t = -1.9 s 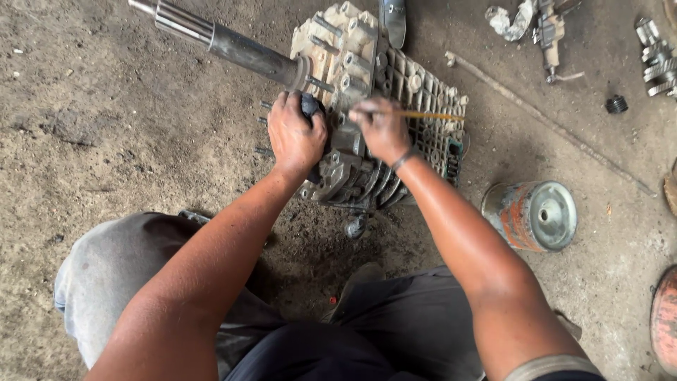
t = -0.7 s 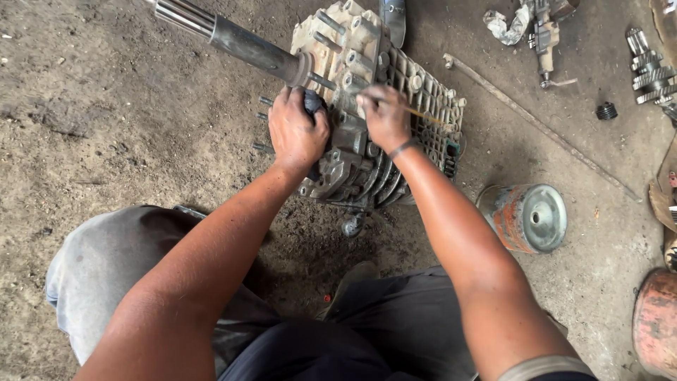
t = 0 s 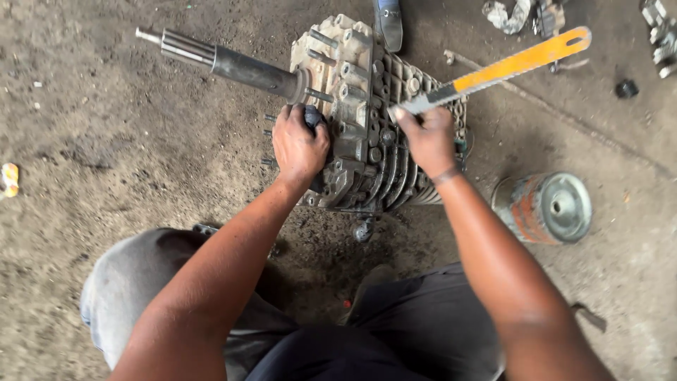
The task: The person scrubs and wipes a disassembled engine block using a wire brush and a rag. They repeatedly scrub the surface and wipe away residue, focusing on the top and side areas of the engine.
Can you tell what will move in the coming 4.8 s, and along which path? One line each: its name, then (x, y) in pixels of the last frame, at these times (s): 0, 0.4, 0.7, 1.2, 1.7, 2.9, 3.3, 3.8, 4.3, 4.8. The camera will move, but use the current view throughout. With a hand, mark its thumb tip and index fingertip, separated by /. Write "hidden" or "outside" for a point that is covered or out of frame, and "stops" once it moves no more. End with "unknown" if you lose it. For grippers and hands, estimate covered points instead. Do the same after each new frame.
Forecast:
yellow hacksaw blade: (489, 76) (493, 136) (496, 133) (474, 127) (478, 144) (497, 124) (480, 120) (478, 128) (479, 110) (454, 105)
dark blue rag: (312, 117) (308, 110) (283, 79) (296, 46) (354, 108) (332, 115) (354, 140) (375, 156) (347, 117) (321, 118)
left hand: (317, 123)/(300, 108) (307, 95)/(299, 85) (279, 45)/(274, 40) (272, 10)/(268, 6) (356, 120)/(348, 98) (374, 142)/(376, 131) (398, 158)/(384, 129) (386, 151)/(367, 155) (362, 136)/(348, 108) (331, 116)/(309, 129)
right hand: (394, 115)/(393, 116) (399, 147)/(401, 144) (410, 142)/(411, 140) (419, 124)/(410, 113) (419, 125)/(409, 115) (422, 125)/(412, 122) (411, 137)/(401, 135) (402, 141)/(393, 138) (404, 134)/(410, 127) (400, 130)/(405, 125)

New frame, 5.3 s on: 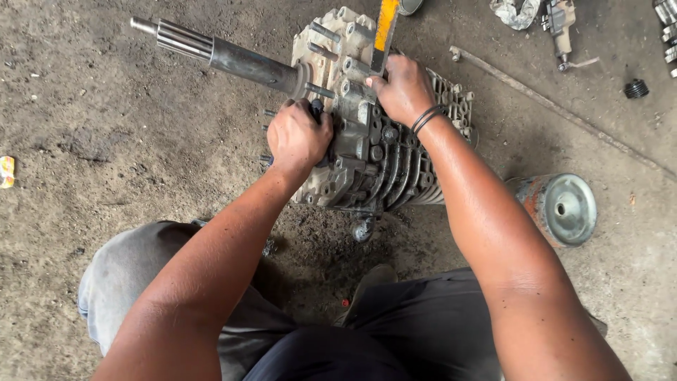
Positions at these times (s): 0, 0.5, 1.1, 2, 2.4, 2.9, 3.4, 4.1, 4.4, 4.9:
yellow hacksaw blade: (385, 26) (370, 26) (375, 21) (340, 56) (334, 45) (334, 44) (327, 28) (398, 36) (434, 54) (400, 239)
left hand: (324, 111)/(309, 115) (324, 111)/(311, 115) (323, 110)/(312, 119) (332, 108)/(315, 114) (332, 106)/(316, 113) (333, 106)/(317, 114) (331, 107)/(316, 114) (328, 109)/(313, 115) (325, 108)/(313, 108) (326, 106)/(313, 96)
right hand: (371, 80)/(389, 85) (366, 76)/(375, 79) (367, 78)/(378, 81) (361, 89)/(370, 93) (364, 87)/(369, 90) (361, 91)/(371, 95) (359, 91)/(366, 86) (371, 88)/(374, 95) (377, 95)/(377, 101) (356, 182)/(357, 181)

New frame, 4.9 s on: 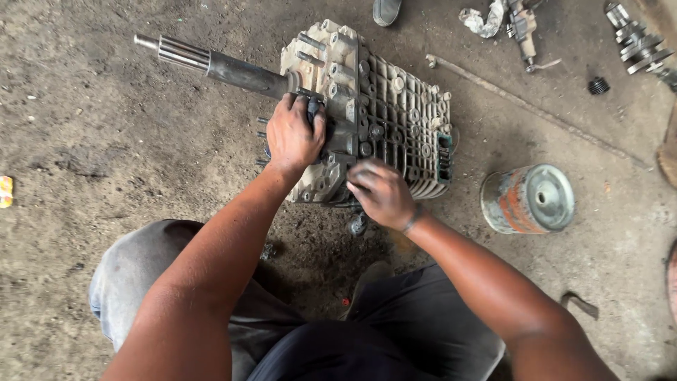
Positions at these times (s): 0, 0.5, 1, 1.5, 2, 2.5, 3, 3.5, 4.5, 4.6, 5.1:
yellow hacksaw blade: (396, 231) (429, 152) (405, 139) (382, 127) (368, 227) (383, 231) (376, 222) (385, 222) (378, 218) (381, 224) (365, 217)
dark blue rag: (313, 109) (356, 144) (275, 136) (289, 132) (296, 130) stops
left hand: (318, 111)/(305, 102) (361, 149)/(353, 134) (347, 152)/(344, 144) (300, 114)/(282, 111) (304, 131)/(280, 136) (309, 128)/(280, 137) (308, 126)/(282, 136) (310, 129)/(283, 137) (317, 136)/(283, 131) (318, 133)/(287, 127) (309, 131)/(285, 128)
right hand: (350, 180)/(352, 179) (375, 156)/(369, 154) (383, 155)/(388, 152) (413, 154)/(389, 123) (354, 176)/(350, 161) (364, 173)/(356, 148) (358, 167)/(355, 147) (354, 162)/(352, 158) (349, 155)/(347, 152) (351, 158)/(348, 154) (350, 148)/(350, 132)

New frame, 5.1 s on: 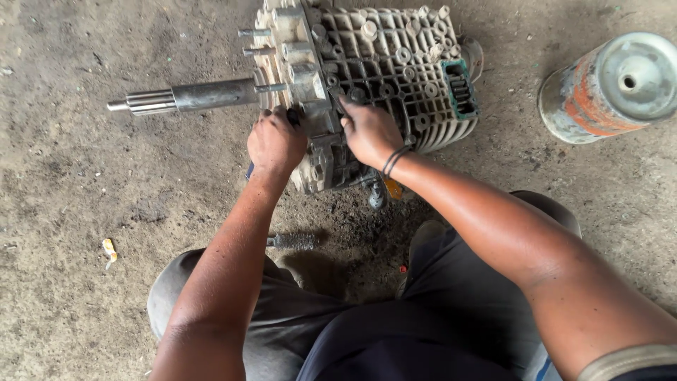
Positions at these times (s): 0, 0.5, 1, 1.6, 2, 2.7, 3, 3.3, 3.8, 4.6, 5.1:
yellow hacksaw blade: (389, 184) (413, 177) (416, 180) (410, 162) (340, 96) (396, 162) (405, 171) (398, 175) (388, 192) (389, 175) (394, 184)
right hand: (348, 118)/(346, 99) (353, 131)/(346, 111) (352, 127)/(345, 110) (346, 119)/(338, 101) (352, 111)/(343, 94) (351, 112)/(343, 94) (357, 121)/(349, 103) (359, 114)/(353, 84) (358, 129)/(349, 95) (356, 112)/(340, 75) (361, 119)/(346, 79)

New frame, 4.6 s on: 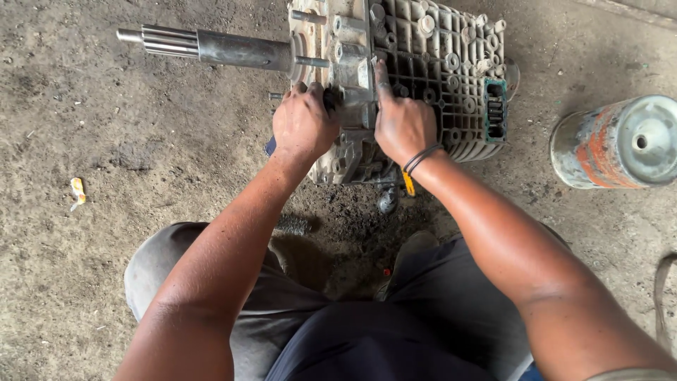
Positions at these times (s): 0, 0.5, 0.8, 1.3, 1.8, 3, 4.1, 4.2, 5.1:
yellow hacksaw blade: (406, 178) (410, 188) (415, 200) (418, 195) (423, 201) (432, 196) (435, 183) (437, 178) (412, 99)
dark blue rag: (329, 101) (330, 100) (330, 102) (331, 102) (329, 100) (331, 94) (350, 142) (344, 141) (309, 93)
left hand: (337, 97)/(315, 103) (340, 99)/(316, 100) (340, 98)/(318, 104) (339, 104)/(318, 105) (335, 90)/(317, 111) (335, 89)/(319, 104) (374, 126)/(373, 99) (372, 127)/(367, 106) (310, 60)/(297, 58)
right hand: (388, 105)/(383, 62) (391, 113)/(389, 67) (384, 122)/(388, 78) (389, 123)/(387, 80) (389, 122)/(386, 79) (401, 114)/(396, 73) (382, 144)/(369, 136) (386, 144)/(373, 140) (430, 115)/(418, 99)

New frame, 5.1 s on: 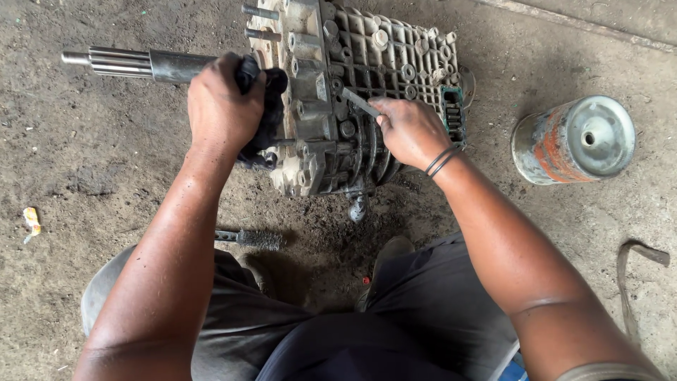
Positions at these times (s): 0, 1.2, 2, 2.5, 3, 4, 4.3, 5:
yellow hacksaw blade: (365, 106) hidden (340, 109) (343, 105) (343, 101) (344, 103) (353, 97) (341, 99)
dark blue rag: (264, 108) (298, 117) (295, 115) (295, 116) (294, 118) (288, 117) stops
left hand: (262, 76)/(249, 75) (307, 123)/(283, 111) (305, 122)/(279, 109) (305, 123)/(279, 108) (303, 122)/(279, 108) (298, 122)/(276, 109) stops
right hand: (383, 120)/(371, 106) (392, 88)/(378, 70) (357, 125)/(355, 117) (357, 125)/(356, 117) (359, 122)/(356, 114) (352, 114)/(351, 104) (362, 109)/(360, 100) (356, 112)/(354, 113)

